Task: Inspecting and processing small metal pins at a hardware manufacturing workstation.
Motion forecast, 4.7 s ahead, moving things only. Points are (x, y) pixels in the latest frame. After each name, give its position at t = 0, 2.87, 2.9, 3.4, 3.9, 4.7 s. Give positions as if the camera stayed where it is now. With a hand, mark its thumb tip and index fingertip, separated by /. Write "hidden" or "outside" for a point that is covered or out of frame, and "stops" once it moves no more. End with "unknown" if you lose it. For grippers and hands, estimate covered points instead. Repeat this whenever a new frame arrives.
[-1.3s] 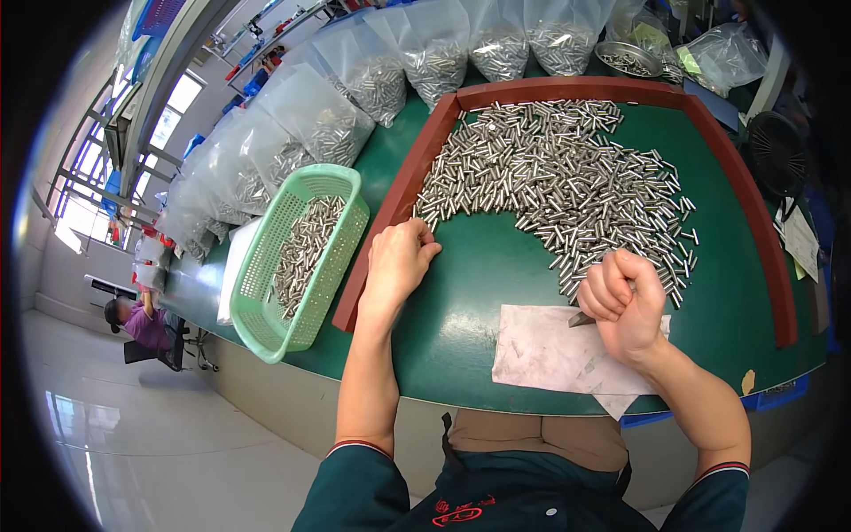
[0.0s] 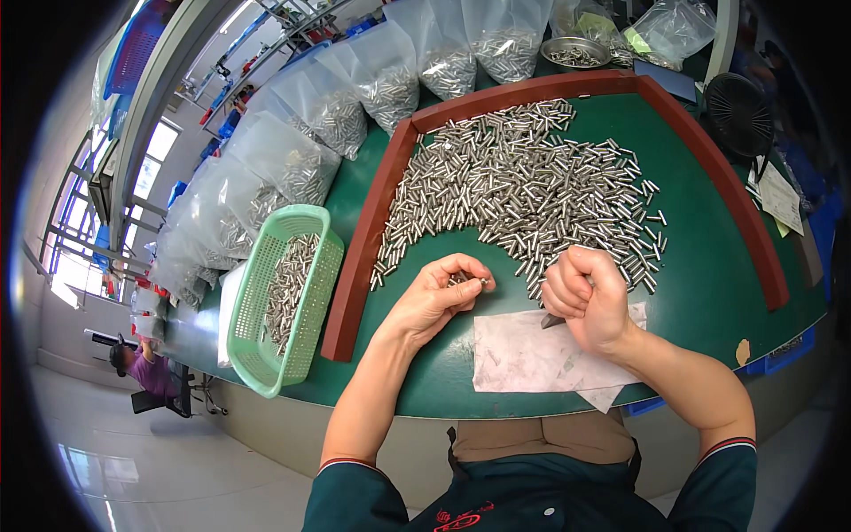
handful of small metal pins: (464, 279) (474, 271) (474, 271) (526, 326) stops
left hand: (477, 285)/(477, 276) (483, 278)/(481, 269) (484, 279)/(482, 270) (520, 333)/(517, 327) stops

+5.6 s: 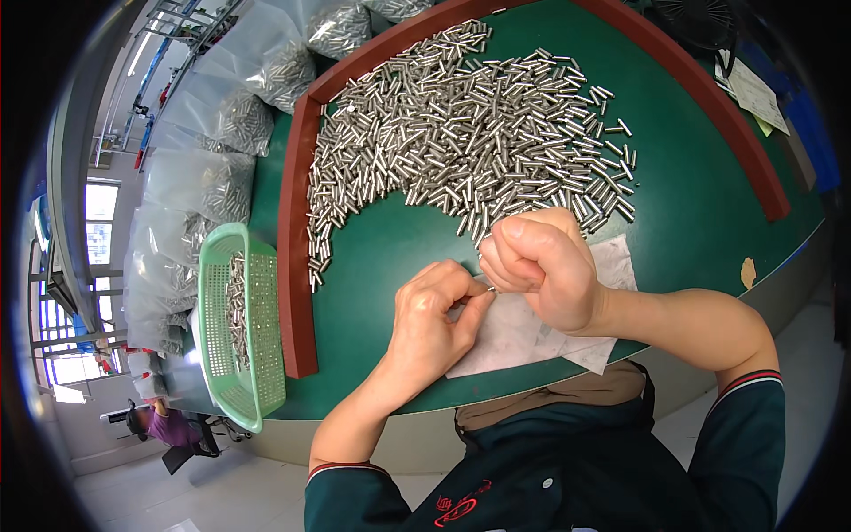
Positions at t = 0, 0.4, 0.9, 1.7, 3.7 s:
handful of small metal pins: (488, 290) (457, 270) (408, 240) hidden (332, 242)
left hand: (480, 297)/(474, 297) (485, 293)/(475, 295) (404, 249)/(406, 234) (355, 211)/(343, 209) (299, 210)/(324, 233)
right hand: (507, 230)/(539, 276) (495, 240)/(523, 279) (521, 187)/(559, 241) (511, 201)/(553, 250) (515, 193)/(556, 244)

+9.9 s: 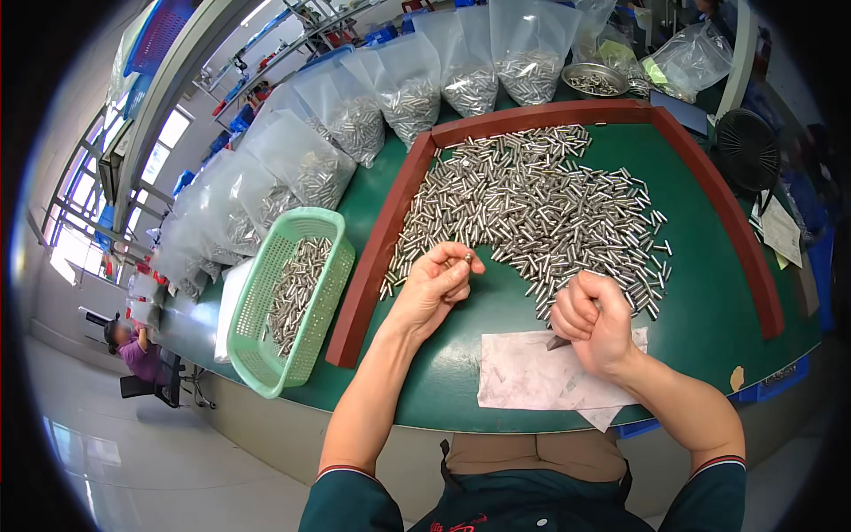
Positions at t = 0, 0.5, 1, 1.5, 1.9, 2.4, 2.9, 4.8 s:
pointed metal deburring tool: (557, 342) (561, 341) (564, 341) (564, 342) (568, 333) (573, 322) (556, 349) (552, 347)
handful of small metal pins: (464, 261) (484, 311) (542, 347) (540, 348) (529, 334) (514, 314) (491, 290) (477, 279)
left hand: (462, 263)/(465, 256) (509, 311)/(508, 308) (533, 354)/(528, 349) (531, 351)/(525, 349) (533, 351)/(527, 351) (513, 316)/(511, 316) (481, 284)/(499, 281) (479, 280)/(480, 273)
right hand: (579, 276)/(595, 318) (584, 276)/(601, 317) (581, 284)/(597, 330) (575, 288)/(591, 333) (567, 311)/(576, 346) (600, 253)/(616, 299) (563, 295)/(586, 334) (566, 292)/(590, 329)

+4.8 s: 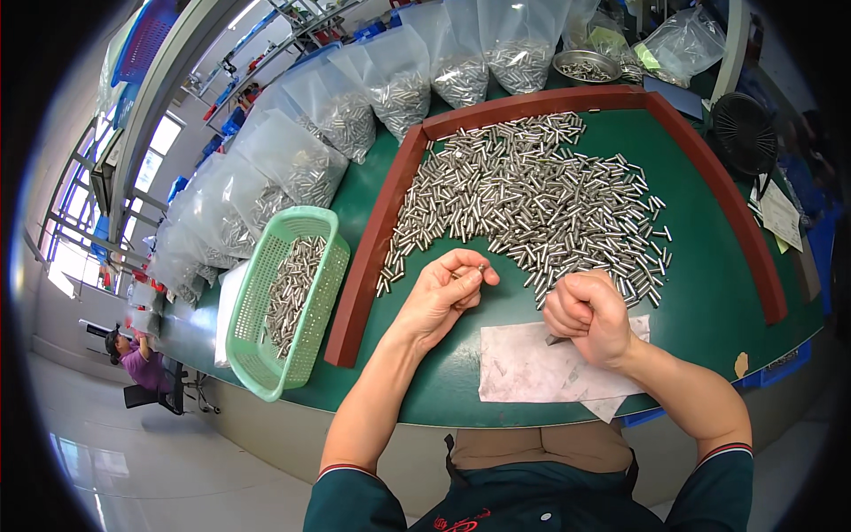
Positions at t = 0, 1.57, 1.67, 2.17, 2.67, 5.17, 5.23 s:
handful of small metal pins: (475, 271) (534, 338) (535, 338) (522, 323) (507, 305) (476, 281) (478, 283)
left hand: (476, 272)/(478, 265) (529, 343)/(519, 342) (529, 343)/(520, 342) (529, 342)/(522, 340) (503, 306)/(504, 310) (482, 284)/(485, 276) (488, 289)/(488, 280)

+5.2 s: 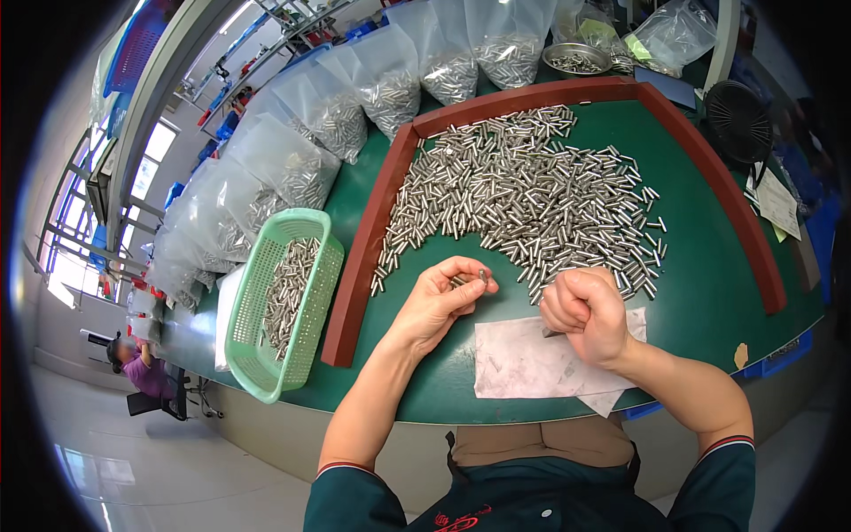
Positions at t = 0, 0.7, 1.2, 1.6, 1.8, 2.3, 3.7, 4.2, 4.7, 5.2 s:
handful of small metal pins: (469, 278) (469, 289) (470, 292) (521, 336) (526, 337) (524, 338) (468, 288) (462, 286) hidden hidden
left hand: (480, 284)/(480, 275) (490, 300)/(487, 288) (494, 301)/(492, 292) (517, 342)/(512, 339) (516, 343)/(510, 340) (514, 344)/(509, 340) (469, 272)/(487, 267) (460, 265)/(479, 264) (287, 254)/(276, 246) (395, 263)/(396, 257)

